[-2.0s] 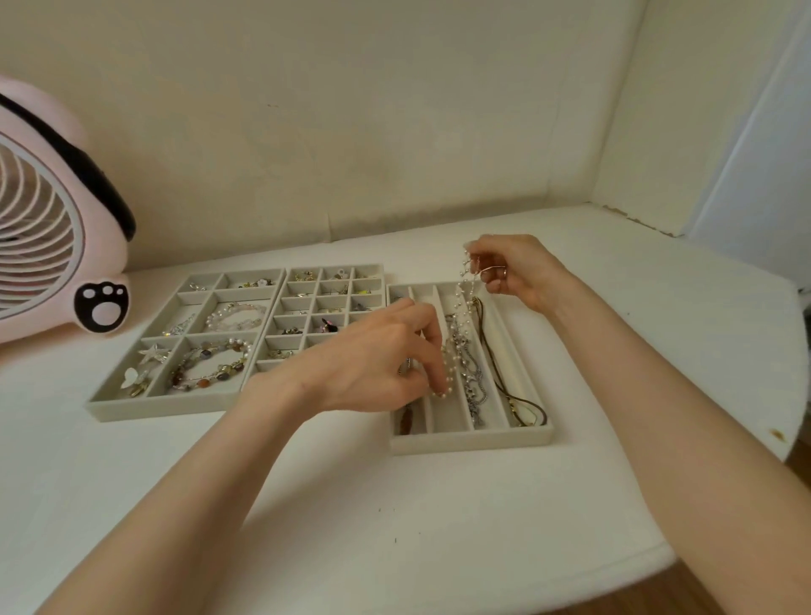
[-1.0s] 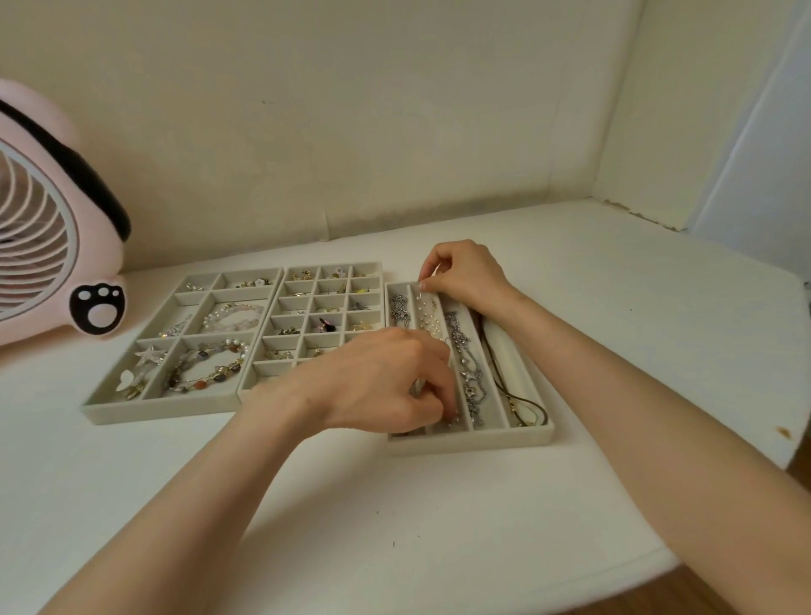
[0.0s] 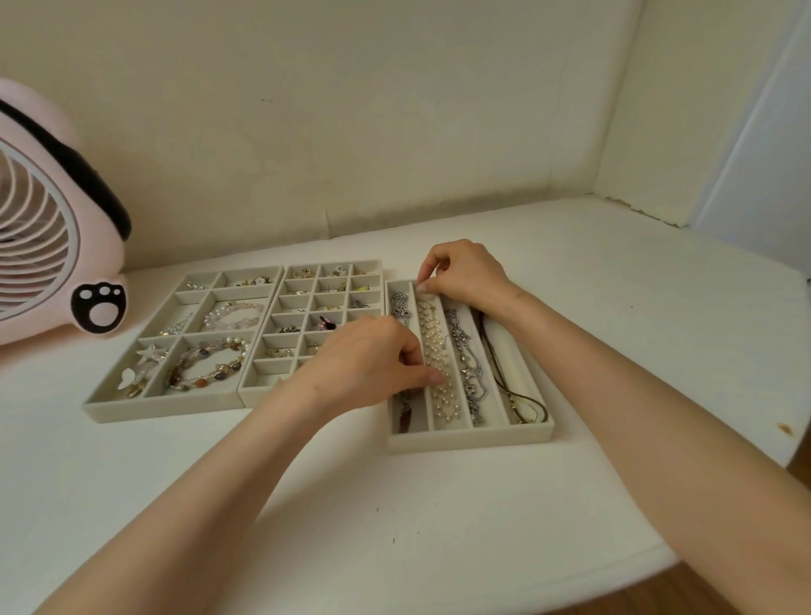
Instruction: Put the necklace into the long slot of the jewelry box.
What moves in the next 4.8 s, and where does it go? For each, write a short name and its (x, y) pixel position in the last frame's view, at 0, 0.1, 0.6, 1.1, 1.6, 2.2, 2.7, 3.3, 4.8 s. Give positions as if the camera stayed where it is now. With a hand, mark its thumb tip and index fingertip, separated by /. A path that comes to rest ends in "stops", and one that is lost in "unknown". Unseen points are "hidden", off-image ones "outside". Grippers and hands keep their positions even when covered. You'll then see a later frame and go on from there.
silver necklace with pink pendant: (466, 365) (466, 365) (466, 365) (464, 360) (458, 354) (455, 349) (449, 345) (444, 325) (454, 304)
left hand: (449, 369)/(412, 379) (448, 371)/(414, 380) (447, 331)/(411, 354) (428, 298)/(420, 286) (449, 305)/(433, 287) (440, 293)/(424, 283) (431, 286)/(425, 300) (410, 283)/(412, 291) (421, 292)/(407, 267)
right hand: (417, 289)/(419, 283) (422, 280)/(423, 277) (448, 317)/(446, 308) (444, 296)/(446, 295) (432, 270)/(437, 273) (423, 267)/(427, 272) (427, 259)/(429, 265) (429, 249)/(436, 252) (432, 226)/(446, 231)

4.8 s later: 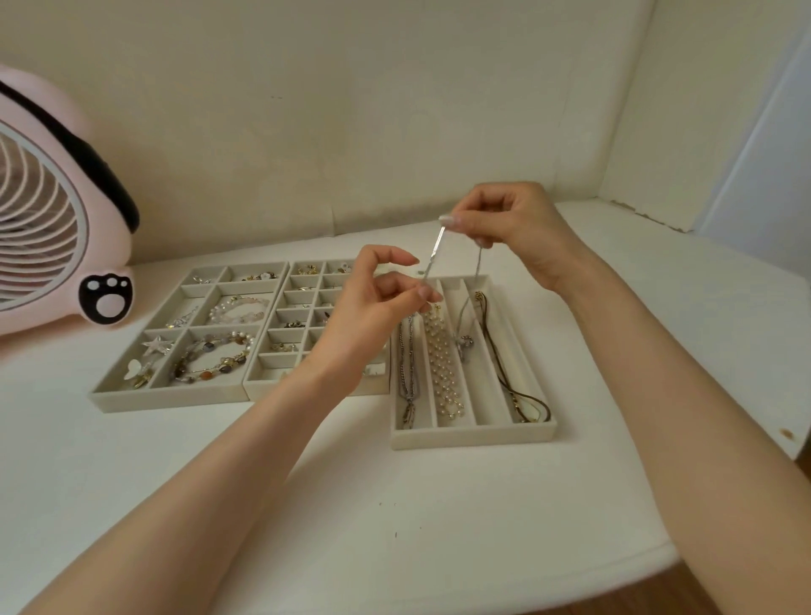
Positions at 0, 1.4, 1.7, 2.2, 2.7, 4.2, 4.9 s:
silver necklace with pink pendant: (461, 302) (471, 296) (472, 297) (486, 327) (472, 317) (458, 287) (471, 293)
left hand: (427, 290)/(414, 265) (443, 324)/(455, 326) (427, 321)/(443, 323) (451, 346)/(471, 360) (450, 352)/(445, 351) (393, 307)/(421, 305) (432, 311)/(448, 307)
right hand: (439, 225)/(453, 229) (487, 170)/(500, 179) (490, 170)/(505, 179) (485, 183)/(494, 195) (519, 180)/(498, 172) (523, 173)/(509, 181) (521, 163)/(503, 168)

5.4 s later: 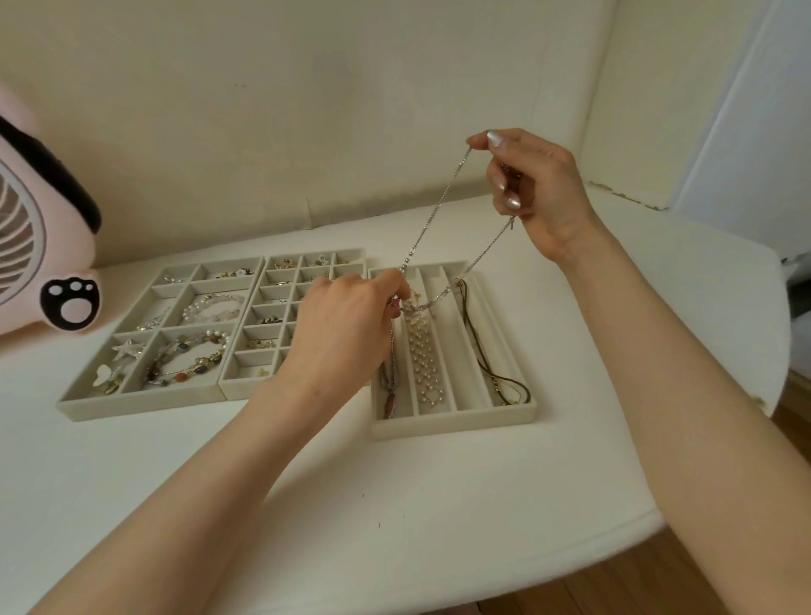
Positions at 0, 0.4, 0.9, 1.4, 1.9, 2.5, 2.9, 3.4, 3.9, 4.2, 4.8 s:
silver necklace with pink pendant: (444, 274) (471, 294) (470, 306) (453, 326) (453, 336) (459, 341) (457, 339) (459, 341) (451, 350) stops
left hand: (396, 294)/(407, 286) (454, 328)/(459, 331) (470, 359)/(473, 356) (485, 390)/(482, 385) (424, 355)/(471, 369) (424, 359)/(473, 390) (424, 361)/(473, 390) (429, 359)/(471, 385) (398, 320)/(443, 327) (398, 306)/(422, 310) (397, 306)/(423, 312)
right hand: (490, 143)/(473, 150) (479, 150)/(472, 171) (449, 173)/(449, 194) (411, 229)/(408, 232) (407, 245)/(410, 247) (416, 246)/(417, 244) (434, 251)/(422, 244) (426, 264)/(417, 251) (428, 264)/(417, 254) (427, 266)/(415, 253) (425, 258)/(412, 244)

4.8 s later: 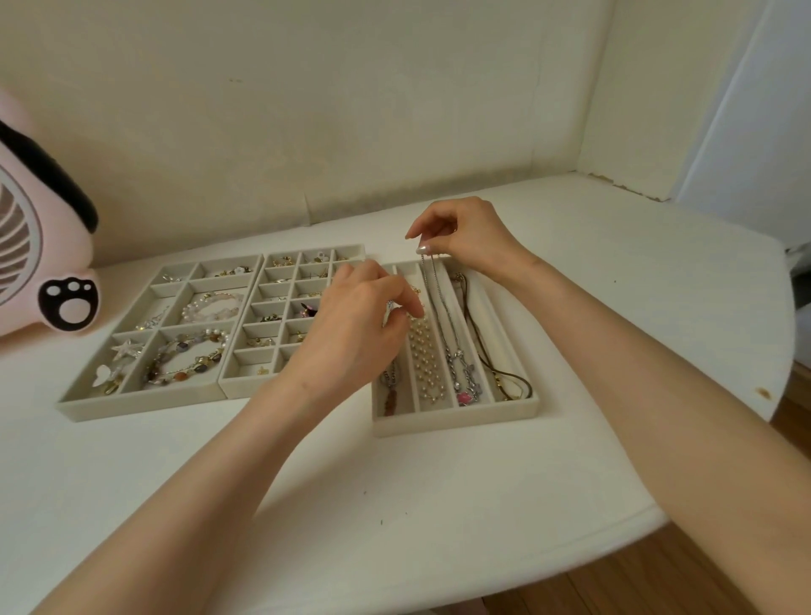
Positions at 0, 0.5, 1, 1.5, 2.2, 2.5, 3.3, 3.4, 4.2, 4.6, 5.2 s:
silver necklace with pink pendant: (451, 342) (455, 339) (457, 338) (458, 339) (461, 346) (462, 351) (456, 361) stops
brown cord necklace: (483, 350) (483, 350) (483, 350) (483, 350) (483, 350) (483, 350) (483, 350) (483, 350) (486, 348) (486, 316) (478, 306)
left hand: (396, 302)/(423, 307) (404, 352)/(470, 375) (408, 359)/(468, 382) (410, 359)/(468, 383) (410, 358)/(468, 383) (412, 358)/(468, 383) (397, 336)/(452, 351) (399, 332)/(453, 338) (474, 300)/(478, 281) (441, 257)/(416, 233) (426, 251)/(426, 260)
right hand: (424, 253)/(411, 239) (418, 250)/(408, 235) (423, 243)/(413, 229) (421, 240)/(410, 227) (426, 261)/(412, 248) (430, 264)/(415, 254) (424, 235)/(433, 255) (450, 254)/(449, 251) (465, 276)/(461, 264) (431, 221)/(443, 218) (418, 237)/(403, 219)

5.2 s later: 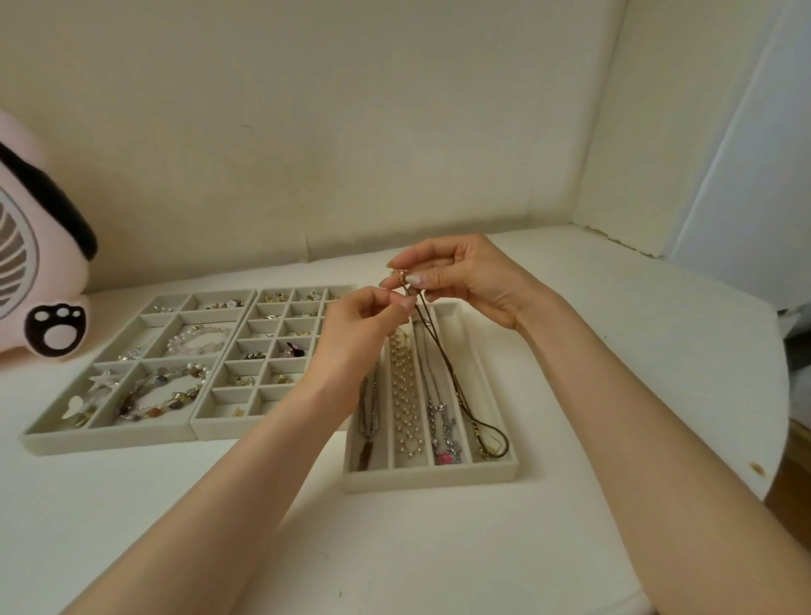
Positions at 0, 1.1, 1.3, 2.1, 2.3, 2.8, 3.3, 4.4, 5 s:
brown cord necklace: (449, 369) (446, 371) (444, 369) (442, 369) (442, 367) (434, 359) (436, 355) (455, 303) (451, 317)
left hand: (414, 299)/(412, 309) (379, 272)/(400, 286) (393, 275)/(402, 282) (385, 285)/(388, 274) (395, 299)/(393, 278) (408, 277)/(396, 297) (393, 285)/(405, 287) (423, 295)/(422, 298) (400, 286)/(403, 292)
right hand: (407, 284)/(393, 266) (408, 282)/(391, 271) (404, 291)/(390, 273) (402, 289)/(402, 282) (400, 284)/(400, 277) (401, 275)/(402, 268) (412, 284)/(402, 268) (462, 212)/(469, 219) (463, 210)/(463, 217)

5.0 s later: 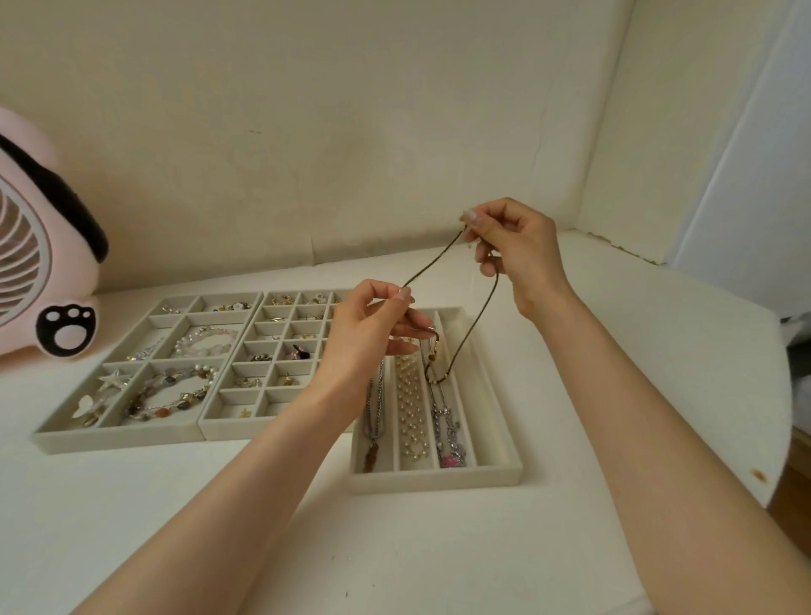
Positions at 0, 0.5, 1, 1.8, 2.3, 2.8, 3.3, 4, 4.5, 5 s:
brown cord necklace: (459, 322) (457, 317) (455, 316) (471, 319) (474, 319) (469, 320) (463, 318) (452, 334) (450, 333) (444, 329)
left hand: (406, 290)/(409, 296) (426, 331)/(453, 324) (422, 307)/(437, 303) (428, 342)/(460, 342) (444, 347)/(439, 343) (432, 340)/(429, 344) (417, 317)/(410, 321) (406, 305)/(415, 293) (412, 315)/(397, 318) (408, 328)/(384, 338)
right hand: (468, 216)/(469, 223) (455, 213)/(447, 227) (463, 206)/(457, 221) (467, 204)/(460, 215) (472, 200)/(463, 211) (474, 198)/(466, 208) (450, 225)/(451, 241) (438, 306)/(409, 308) (447, 276)/(429, 268) (455, 262)/(448, 248)

